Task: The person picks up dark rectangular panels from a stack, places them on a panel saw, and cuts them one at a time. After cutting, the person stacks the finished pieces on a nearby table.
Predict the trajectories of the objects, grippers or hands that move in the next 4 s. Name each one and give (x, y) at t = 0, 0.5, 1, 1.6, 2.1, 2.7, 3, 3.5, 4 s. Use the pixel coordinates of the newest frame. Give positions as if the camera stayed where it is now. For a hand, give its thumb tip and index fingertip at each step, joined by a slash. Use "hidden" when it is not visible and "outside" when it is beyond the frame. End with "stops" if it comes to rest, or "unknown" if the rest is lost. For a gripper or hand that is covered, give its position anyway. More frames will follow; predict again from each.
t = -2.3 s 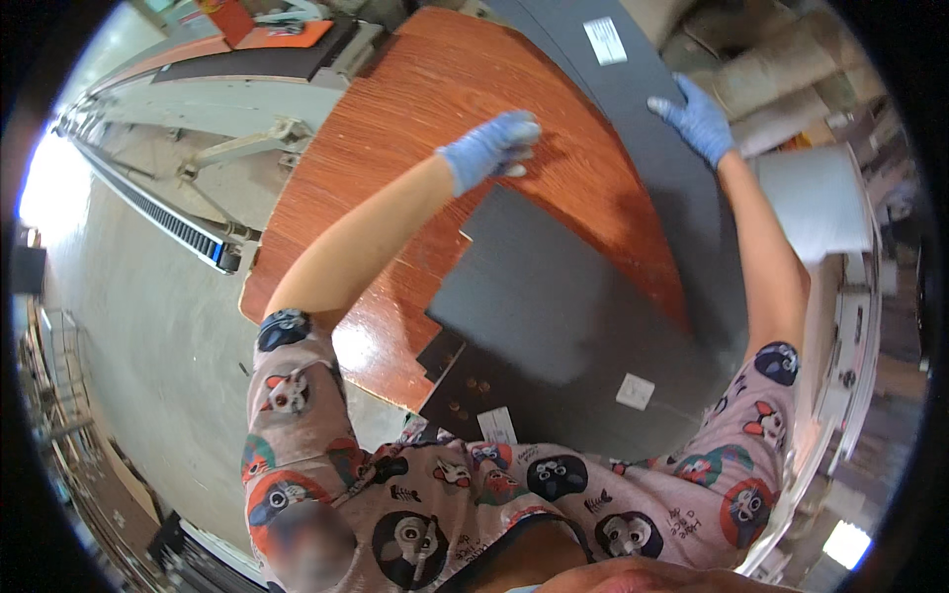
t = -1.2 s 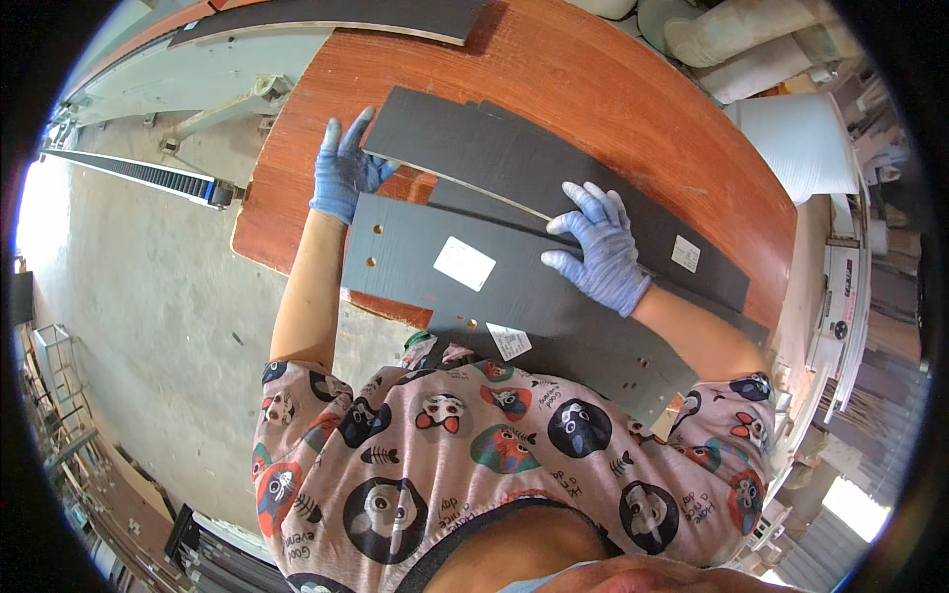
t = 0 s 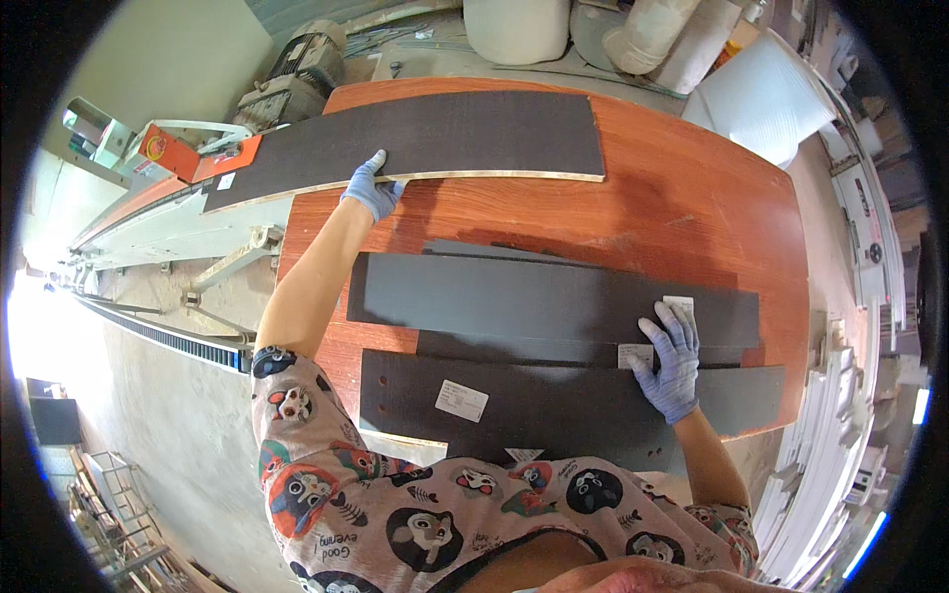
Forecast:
dark panel with drilled holes and label: (564, 411) (564, 411) (564, 411) (564, 411) (531, 376) (552, 374) (536, 380) (500, 382) (418, 502)
long dark panel with end label: (423, 138) (375, 283) (490, 313) (561, 393) (540, 530) (511, 355) (503, 360) (481, 415) (380, 563)
stack of dark panels: (564, 460) (564, 460) (564, 460) (564, 460) (558, 428) (583, 424) (569, 429) (540, 425) (471, 549)
left hand: (382, 148)/(387, 158) (407, 172)/(409, 188) (562, 207)/(554, 213) (446, 461)/(422, 442) (492, 415)/(498, 391) (516, 413)/(513, 389) (509, 416)/(503, 393) (517, 404)/(513, 382) (449, 512)/(437, 496)
right hand: (633, 357)/(648, 323) (687, 315)/(710, 274) (666, 144)/(667, 134) (637, 214)/(619, 226) unknown

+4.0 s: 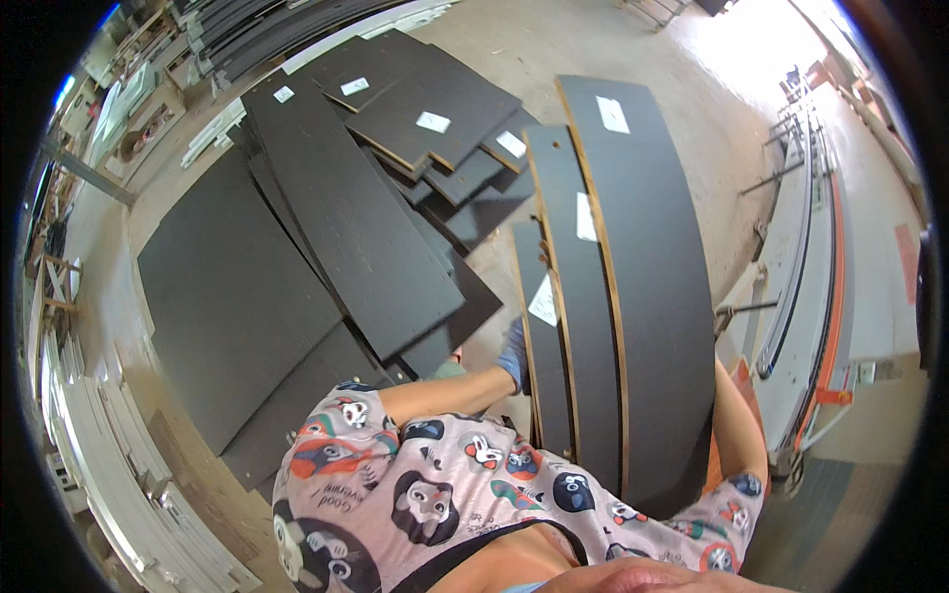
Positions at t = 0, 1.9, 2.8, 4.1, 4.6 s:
long dark panel with end label: (652, 289) hidden (418, 31) stops
left hand: (529, 314)/(554, 319) (614, 115)/(609, 107) (591, 177)/(577, 186) (498, 356)/(491, 362) (514, 384)/(507, 386)

